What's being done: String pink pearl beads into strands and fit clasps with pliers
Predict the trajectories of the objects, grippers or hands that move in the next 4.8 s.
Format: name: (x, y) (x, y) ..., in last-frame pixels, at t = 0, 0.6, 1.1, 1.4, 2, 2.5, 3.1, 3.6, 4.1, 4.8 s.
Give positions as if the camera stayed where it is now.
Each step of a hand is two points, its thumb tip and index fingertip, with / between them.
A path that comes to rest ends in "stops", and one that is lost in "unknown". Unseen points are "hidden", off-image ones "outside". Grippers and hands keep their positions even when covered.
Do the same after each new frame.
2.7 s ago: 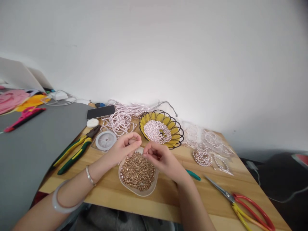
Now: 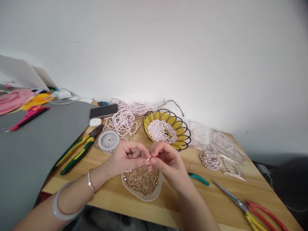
short pink pearl strand: (143, 160) (147, 160) (146, 161) (145, 161) (147, 159) (147, 160) (145, 159) (142, 156) (138, 154) (127, 176)
left hand: (150, 161)/(147, 161) (149, 159)/(148, 160) (148, 158)/(148, 160) (148, 158)/(147, 161) (149, 157)/(150, 158) (151, 159)/(150, 160) (149, 159)/(149, 158) (149, 157)/(148, 157) (148, 152)/(146, 152) (149, 148)/(141, 154)
right hand: (149, 160)/(153, 157) (154, 154)/(157, 153) (151, 152)/(157, 151) (151, 153)/(156, 153) (153, 153)/(161, 156) (154, 154)/(161, 157) (151, 155)/(158, 156) (148, 151)/(155, 155) (148, 151)/(148, 155) (148, 153)/(149, 151)

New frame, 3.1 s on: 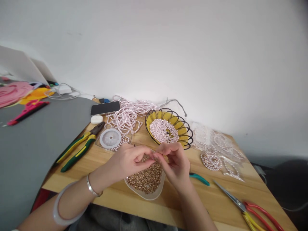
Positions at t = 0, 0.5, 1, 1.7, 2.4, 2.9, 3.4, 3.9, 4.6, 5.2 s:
short pink pearl strand: (149, 158) (145, 155) (141, 153) (131, 175) (132, 171) (134, 170) (134, 169) (136, 167) (148, 150) (150, 158)
left hand: (152, 158)/(152, 157) (152, 156)/(151, 156) (151, 151)/(149, 151) (154, 147)/(145, 153) (148, 140)/(147, 145) (150, 142)/(147, 146) (149, 143)/(147, 149) (153, 149)/(149, 149) (151, 151)/(150, 152) (156, 162)/(150, 157)
right hand: (155, 155)/(162, 156) (152, 150)/(159, 155) (151, 151)/(152, 154) (152, 152)/(153, 151) (150, 155)/(153, 156) (147, 157)/(149, 158) (150, 155)/(151, 157) (154, 148)/(153, 156) (152, 145)/(151, 154) (154, 152)/(154, 156)

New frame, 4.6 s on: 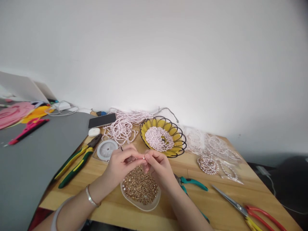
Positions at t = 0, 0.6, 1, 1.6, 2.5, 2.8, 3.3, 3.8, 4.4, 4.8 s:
short pink pearl strand: (142, 159) (144, 166) (143, 169) (144, 166) (148, 175) (148, 173) (147, 172) (148, 168) (151, 170) (149, 172)
left hand: (145, 159)/(144, 160) (150, 170)/(145, 166) (151, 173)/(139, 171) (151, 168)/(141, 170) (155, 180)/(151, 181) (152, 178)/(150, 177) (152, 177)/(145, 175) (151, 169)/(149, 169) (154, 173)/(153, 171) (155, 175)/(152, 172)
right hand: (146, 154)/(145, 163) (147, 160)/(147, 164) (143, 164)/(145, 168) (145, 161)/(146, 165) (148, 175)/(153, 175) (148, 171)/(152, 172) (148, 170)/(150, 172) (150, 162)/(150, 161) (200, 211)/(186, 182) (190, 190)/(183, 178)

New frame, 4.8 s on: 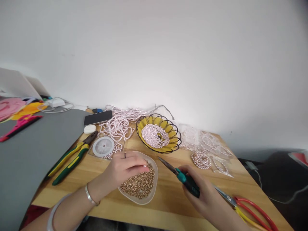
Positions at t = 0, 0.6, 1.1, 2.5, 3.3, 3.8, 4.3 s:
teal-handled needle-nose pliers: (182, 176) (165, 160) (164, 165) (163, 168) stops
short pink pearl strand: (144, 166) (139, 158) (139, 161) (139, 161) (139, 162) stops
left hand: (150, 169)/(148, 166) (147, 160)/(141, 160) (148, 164)/(141, 163) (148, 164)/(141, 163) (146, 166)/(142, 164) (146, 166)/(141, 165) (145, 165)/(141, 167)
right hand: (184, 184)/(178, 173) (164, 166)/(160, 156) (163, 170)/(160, 163) (163, 174)/(160, 160) (163, 179)/(160, 163) stops

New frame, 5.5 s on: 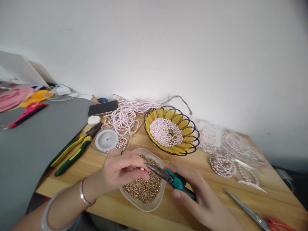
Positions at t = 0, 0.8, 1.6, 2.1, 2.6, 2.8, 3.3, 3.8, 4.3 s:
teal-handled needle-nose pliers: (173, 178) (168, 176) (164, 175) (165, 171) (169, 167) (174, 169) (176, 193) (178, 197) (179, 202)
short pink pearl strand: (142, 169) (140, 168) (139, 171) (141, 168) (142, 160) (142, 160) (146, 180) (147, 184) (148, 189)
left hand: (151, 175)/(146, 175) (152, 174)/(141, 171) (149, 177)/(134, 180) (148, 172)/(135, 176) (148, 164)/(143, 164) (147, 166)/(144, 164) (153, 185)/(149, 177) (154, 190)/(150, 182) (156, 195)/(151, 185)
right hand: (173, 190)/(170, 168) (164, 183)/(161, 176) (159, 177)/(158, 167) (159, 170)/(159, 162) (162, 169)/(164, 159) (165, 174)/(166, 161) (186, 196)/(166, 201) (183, 198)/(168, 211) (184, 199)/(172, 222)

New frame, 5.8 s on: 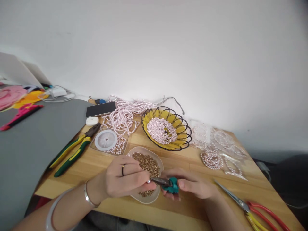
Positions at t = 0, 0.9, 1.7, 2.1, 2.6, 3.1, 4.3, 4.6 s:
short pink pearl strand: (149, 182) (153, 177) (152, 178) (151, 175) (151, 171) (150, 170) (151, 172) (151, 176)
left hand: (153, 181)/(147, 176) (152, 176)/(149, 176) (159, 184)/(156, 176) (157, 181)/(157, 170) (154, 174)/(154, 171) (154, 171)/(154, 170) (154, 175)/(155, 171) (155, 181)/(154, 176)
right hand: (179, 184)/(163, 194) (183, 183)/(169, 194) (181, 184)/(167, 194) (181, 182)/(168, 194) (180, 182)/(166, 190) (181, 183)/(165, 187) (182, 184)/(168, 191) (182, 186)/(167, 192)

